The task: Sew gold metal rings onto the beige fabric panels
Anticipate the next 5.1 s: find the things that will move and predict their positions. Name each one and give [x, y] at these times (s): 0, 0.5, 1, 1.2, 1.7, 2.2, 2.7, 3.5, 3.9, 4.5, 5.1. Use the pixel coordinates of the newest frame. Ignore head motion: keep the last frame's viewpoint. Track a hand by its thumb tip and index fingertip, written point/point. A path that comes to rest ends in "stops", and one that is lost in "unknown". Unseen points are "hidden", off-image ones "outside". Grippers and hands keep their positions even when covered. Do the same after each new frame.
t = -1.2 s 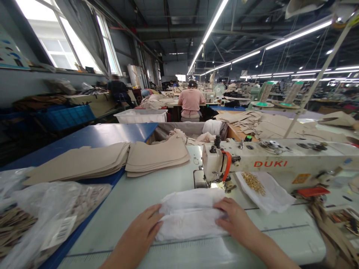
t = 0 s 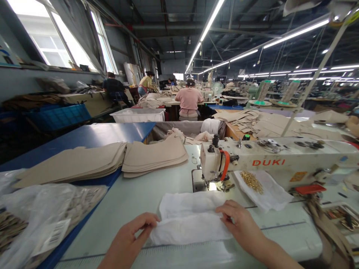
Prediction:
white wrapping sheet: [191, 218] [191, 216] [192, 200] [192, 204] [192, 207] [194, 211] [194, 213] [193, 228] [191, 229] stops
batch of gold metal rings: hidden hidden hidden hidden hidden [182, 212] [183, 215] [186, 220] [185, 220] [185, 218] [191, 216]
left hand: [153, 225]/[154, 231] [164, 228]/[169, 218] [163, 210]/[166, 215] [163, 222]/[168, 223] [163, 220]/[166, 221] [164, 220]/[168, 223] [157, 221]/[156, 228] unknown
right hand: [227, 218]/[215, 217] [221, 218]/[214, 222] [216, 209]/[215, 215] [214, 225]/[214, 229] [219, 214]/[214, 201] [220, 214]/[214, 214] [225, 223]/[224, 223] [229, 239]/[222, 244] [215, 206]/[208, 203] [209, 193]/[208, 199] [209, 189]/[206, 192]

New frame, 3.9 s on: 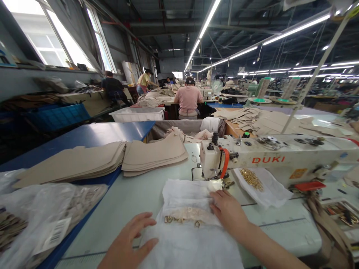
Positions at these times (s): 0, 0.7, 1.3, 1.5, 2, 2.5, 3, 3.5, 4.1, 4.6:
white wrapping sheet: [191, 226] [190, 227] [190, 226] [190, 226] [189, 225] [192, 225] [194, 224] [195, 220] stops
batch of gold metal rings: [185, 218] [185, 216] [191, 213] [190, 214] [189, 221] [188, 223] [185, 223] [186, 224] [187, 220] [183, 224]
left hand: [153, 237]/[154, 228] [156, 232]/[163, 220] [156, 232]/[162, 220] [157, 232]/[162, 220] [157, 232]/[162, 221] [157, 233]/[163, 221] [158, 231]/[162, 223] [159, 232]/[162, 227] [159, 232]/[162, 223] [171, 226]/[156, 189]
right hand: [215, 204]/[208, 201] [209, 191]/[208, 196] [208, 187]/[206, 189] [208, 187]/[203, 187] [199, 183]/[195, 185] [200, 189]/[193, 190] [206, 174]/[199, 176] [204, 166]/[198, 167] [207, 163]/[198, 162] [206, 169]/[193, 170]

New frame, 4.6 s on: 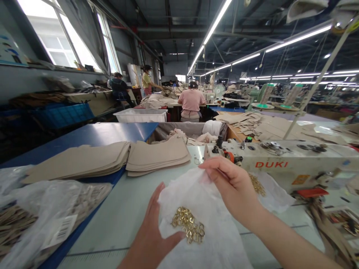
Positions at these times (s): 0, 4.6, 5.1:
white wrapping sheet: [199, 220] [191, 221] [187, 224]
batch of gold metal rings: [188, 224] hidden [189, 211]
right hand: [213, 171]/[201, 171] [218, 226]/[212, 224] [214, 264]/[207, 225]

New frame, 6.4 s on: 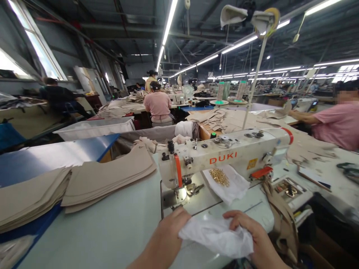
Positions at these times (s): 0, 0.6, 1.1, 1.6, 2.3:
white wrapping sheet: [216, 236] [248, 183] [238, 169] [237, 166] [244, 162]
left hand: [183, 228]/[192, 232] [220, 178]/[230, 173] [220, 170]/[222, 168] [222, 170]/[222, 166] unknown
right hand: [234, 235]/[232, 238] [267, 185]/[264, 183] [265, 165]/[252, 156] [259, 154]/[247, 149] [270, 151]/[256, 144]

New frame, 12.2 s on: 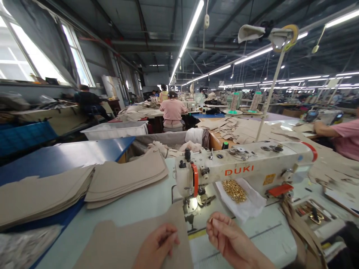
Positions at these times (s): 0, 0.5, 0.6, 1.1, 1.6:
single gold metal ring: [210, 222] [200, 231] [197, 234] [189, 253] [189, 259]
small beige fabric tab: [170, 234] [191, 234] [192, 236] [186, 255] [183, 262]
left hand: [177, 234]/[178, 237] [194, 234]/[194, 238] [194, 236]/[193, 243] [191, 251]/[184, 256] [194, 258]/[187, 262]

